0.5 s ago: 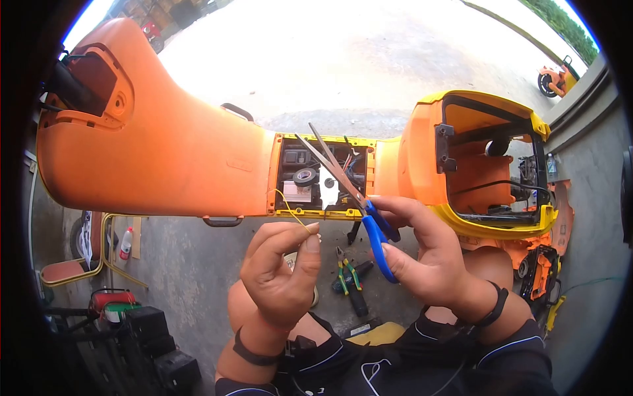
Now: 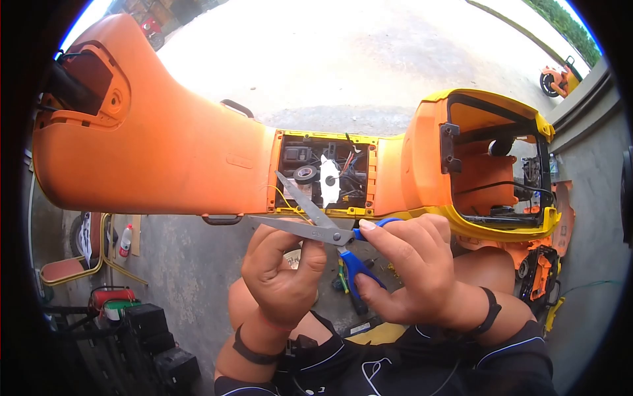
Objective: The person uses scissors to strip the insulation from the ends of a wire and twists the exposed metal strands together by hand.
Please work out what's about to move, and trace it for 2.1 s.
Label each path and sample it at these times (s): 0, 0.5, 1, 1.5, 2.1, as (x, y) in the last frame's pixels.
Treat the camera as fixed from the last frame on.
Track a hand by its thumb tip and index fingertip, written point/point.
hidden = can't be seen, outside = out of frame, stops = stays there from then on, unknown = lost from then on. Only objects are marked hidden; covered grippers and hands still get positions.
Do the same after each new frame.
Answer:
blue-handled scissors: (336, 237) (337, 240) (338, 242) (336, 246) (331, 248)
thin yellow wire: (295, 211) (293, 212) (295, 214) (291, 218) (296, 252)
left hand: (315, 238)/(311, 228) (321, 238)/(314, 230) (324, 241)/(317, 235) (322, 247)/(314, 243) (315, 248)/(309, 240)
right hand: (365, 274)/(366, 224) (364, 279)/(367, 231) (365, 279)/(368, 234) (364, 280)/(365, 237) (362, 277)/(360, 238)

